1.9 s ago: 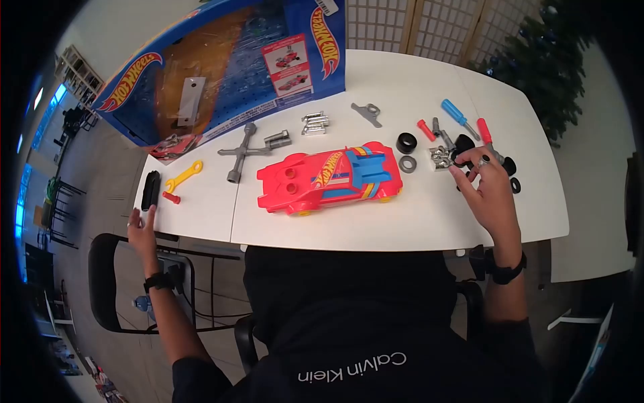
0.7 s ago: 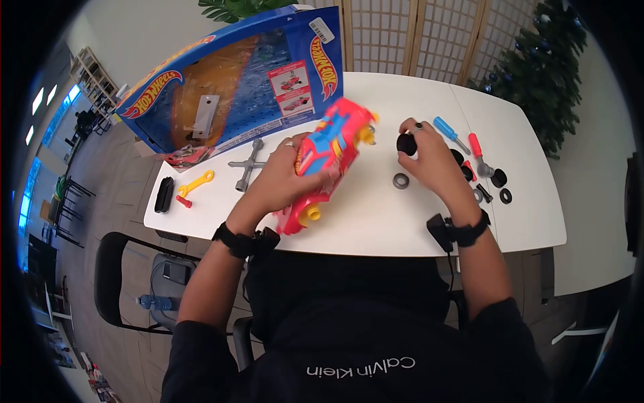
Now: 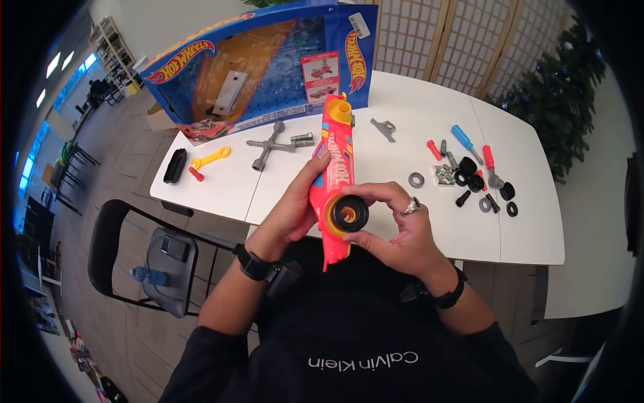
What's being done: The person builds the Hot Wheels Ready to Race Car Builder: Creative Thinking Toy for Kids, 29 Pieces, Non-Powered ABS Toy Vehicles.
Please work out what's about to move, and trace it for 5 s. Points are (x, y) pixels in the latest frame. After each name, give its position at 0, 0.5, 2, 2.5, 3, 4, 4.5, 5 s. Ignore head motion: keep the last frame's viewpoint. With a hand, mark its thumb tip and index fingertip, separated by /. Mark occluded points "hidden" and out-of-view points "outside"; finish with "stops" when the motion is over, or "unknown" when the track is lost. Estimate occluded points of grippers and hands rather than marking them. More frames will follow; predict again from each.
red and yellow toy car body: (336, 176) (326, 184) (340, 189) (331, 185) (324, 186) (327, 187) (342, 187) (343, 185)
black toy wheel: (349, 214) (350, 216) (347, 213) (352, 209) (330, 203) (334, 208) (351, 210) (349, 211)
gray wheel rim ring: (417, 180) (417, 180) (350, 213) (353, 208) (326, 204) (333, 207) (355, 208) (356, 208)
black plastic bolt: (463, 198) (463, 198) (463, 198) (463, 198) (463, 198) (466, 205) (385, 220) (339, 214)
left hand: (317, 147)/(346, 160) (316, 153)/(342, 166) (326, 178)/(350, 184) (324, 180)/(341, 181) (315, 171)/(344, 175) (315, 176)/(342, 179) (330, 183)/(342, 184) (328, 183)/(340, 182)
right hand: (349, 233)/(358, 185) (361, 232)/(360, 203) (360, 230)/(340, 208) (365, 236)/(337, 201) (471, 189)/(474, 165) (464, 213)/(465, 203) (409, 222)/(394, 207) (350, 212)/(340, 207)

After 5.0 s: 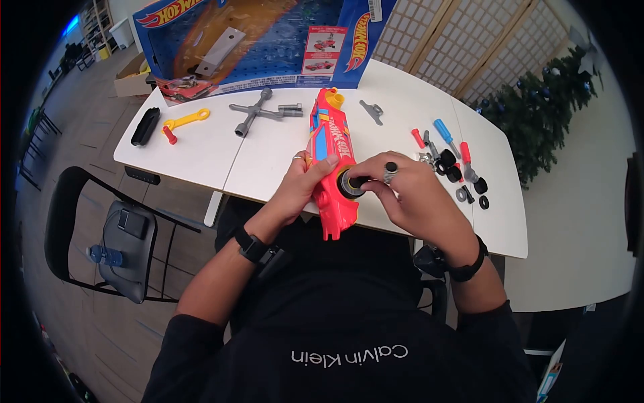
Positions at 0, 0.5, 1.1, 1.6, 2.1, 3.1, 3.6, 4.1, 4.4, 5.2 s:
gray wheel rim ring: (351, 182) (352, 180) (352, 182) (351, 181) (339, 186) (347, 182) (352, 181) (349, 181) (348, 182) (355, 181)
black plastic bolt: (358, 181) (355, 178) (359, 181) (356, 179) hidden hidden (367, 170) (400, 173) stops
left hand: (333, 152)/(338, 154) (331, 151)/(338, 154) (335, 155)/(339, 158) (331, 151)/(336, 153) (329, 153)/(338, 155) (330, 149)/(340, 153) (332, 150)/(340, 154) (329, 152)/(331, 154) (328, 153)/(331, 155) (329, 155)/(325, 150)
right hand: (366, 181)/(357, 175) (361, 190)/(379, 172) (359, 192)/(362, 169) (381, 180)/(370, 169) (369, 192)/(351, 178) (352, 196)/(355, 178) (382, 176)/(369, 168) (396, 184)/(406, 174) (393, 173)/(405, 166) (360, 188)/(364, 168)

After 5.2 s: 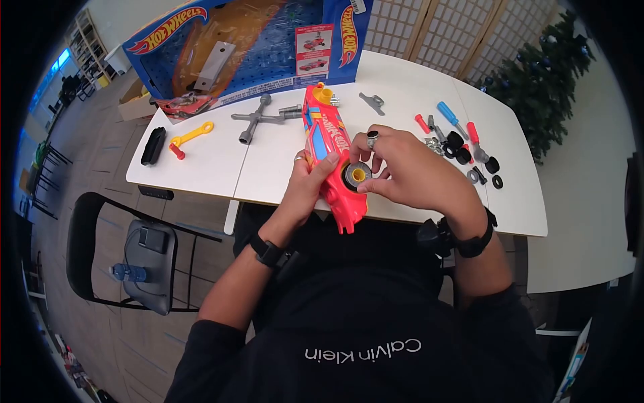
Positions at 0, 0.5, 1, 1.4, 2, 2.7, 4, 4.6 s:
black toy wheel: (356, 176) (357, 177) (357, 178) (356, 178) (343, 168) (346, 182) (341, 170) (342, 175)
gray wheel rim ring: (358, 174) (359, 175) (359, 176) (358, 177) (354, 255) hidden hidden hidden
left hand: (331, 152)/(328, 148) (334, 153)/(329, 146) (332, 151)/(334, 146) (331, 150)/(332, 147) (323, 143)/(338, 150) (321, 146)/(331, 141) (320, 138)/(337, 137) (327, 142)/(334, 135)
right hand: (363, 181)/(364, 160) (366, 193)/(367, 169) (364, 186)/(362, 162) (367, 187)/(358, 161) (409, 192)/(396, 181) (330, 200)/(327, 195) (348, 249)/(350, 240) (459, 159)/(457, 148)

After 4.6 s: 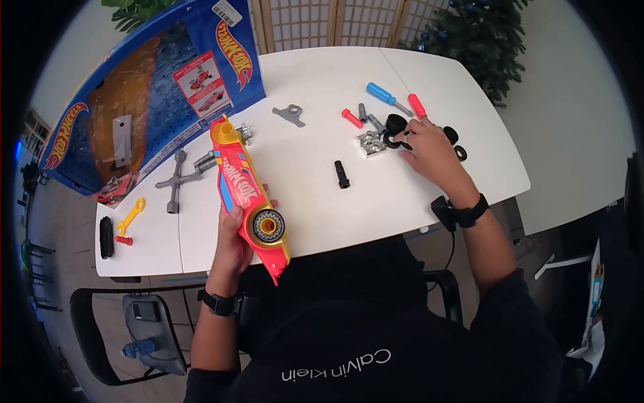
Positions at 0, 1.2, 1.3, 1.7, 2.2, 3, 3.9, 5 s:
black toy wheel: (268, 226) (277, 219) (277, 220) (281, 218) (279, 215) (275, 216) (270, 217) (403, 158)
black wheel rim ring: (393, 139) (268, 223) (269, 224) (276, 221) (272, 219) (271, 220) (304, 189) hidden
right hand: (404, 150)/(398, 138) (271, 244)/(252, 221) (278, 241)/(246, 216) (277, 249)/(269, 204) (268, 241)/(247, 207) (278, 237)/(243, 213) (271, 212)/(278, 192) (397, 160)/(412, 156)

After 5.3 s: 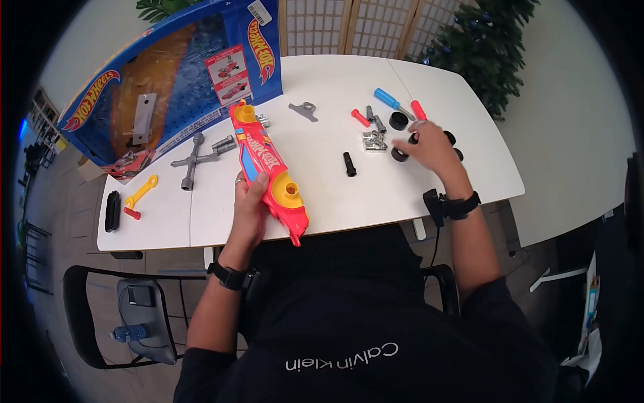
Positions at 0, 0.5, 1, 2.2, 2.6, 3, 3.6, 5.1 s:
red and yellow toy car body: (268, 169) (267, 170) (268, 169) (266, 169) (266, 169) (265, 170) (262, 171) (252, 174)
black toy wheel: (399, 121) (404, 107) (288, 184) (283, 191) (283, 189) (288, 191) (282, 205) (267, 193)
black wheel rim ring: hidden hidden (320, 180) (282, 189) (282, 189) (288, 190) (282, 205) (268, 192)
left hand: (262, 170)/(265, 164) (263, 172)/(267, 164) (261, 170)/(263, 162) (261, 169)/(265, 161) (260, 169)/(266, 161) (262, 171)/(263, 161) (257, 174)/(267, 162) (241, 181)/(258, 153)
right hand: (401, 142)/(414, 128) (403, 117)/(404, 98) (288, 210)/(288, 157) (284, 211)/(270, 174) (285, 207)/(281, 176) (275, 206)/(288, 173) (305, 194)/(266, 189) (345, 177)/(345, 165)

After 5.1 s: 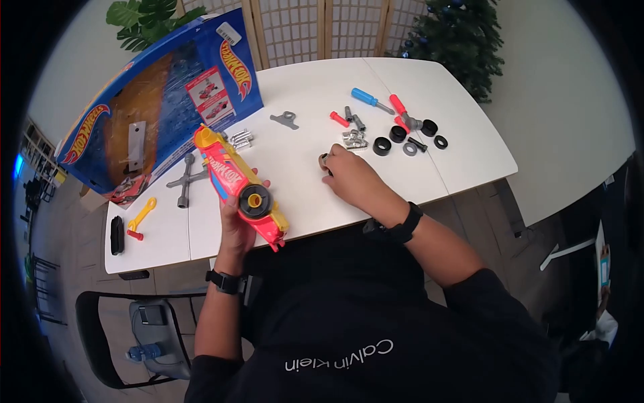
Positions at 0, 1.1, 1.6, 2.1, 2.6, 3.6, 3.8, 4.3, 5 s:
red and yellow toy car body: (238, 185) (244, 182) (246, 180) (244, 180) (244, 180) (251, 181) (252, 182) (245, 184) (232, 201)
black toy wheel: (255, 201) (276, 194) (279, 190) (277, 192) (276, 193) (278, 204) (284, 201) (253, 208) (199, 223)
black plastic bolt: (326, 164) (253, 199) (264, 193) (257, 196) hidden hidden (277, 199) (249, 207) hidden
black wheel rim ring: (255, 200) (278, 192) (280, 188) (278, 190) hidden hidden (285, 199) (252, 208) hidden
left hand: (227, 192)/(243, 165) (246, 183)/(229, 164) (252, 183)/(231, 164) (252, 183)/(230, 165) (249, 183)/(231, 165) (257, 192)/(232, 164) (257, 192)/(226, 163) (219, 184)/(252, 160) (176, 202)/(238, 166)
right hand: (328, 178)/(326, 166) (251, 209)/(269, 186) (277, 195)/(282, 176) (267, 197)/(270, 183) (279, 192)/(273, 181) (277, 206)/(283, 194) (284, 196)/(307, 186) (383, 150)/(379, 131) (437, 128)/(436, 111)

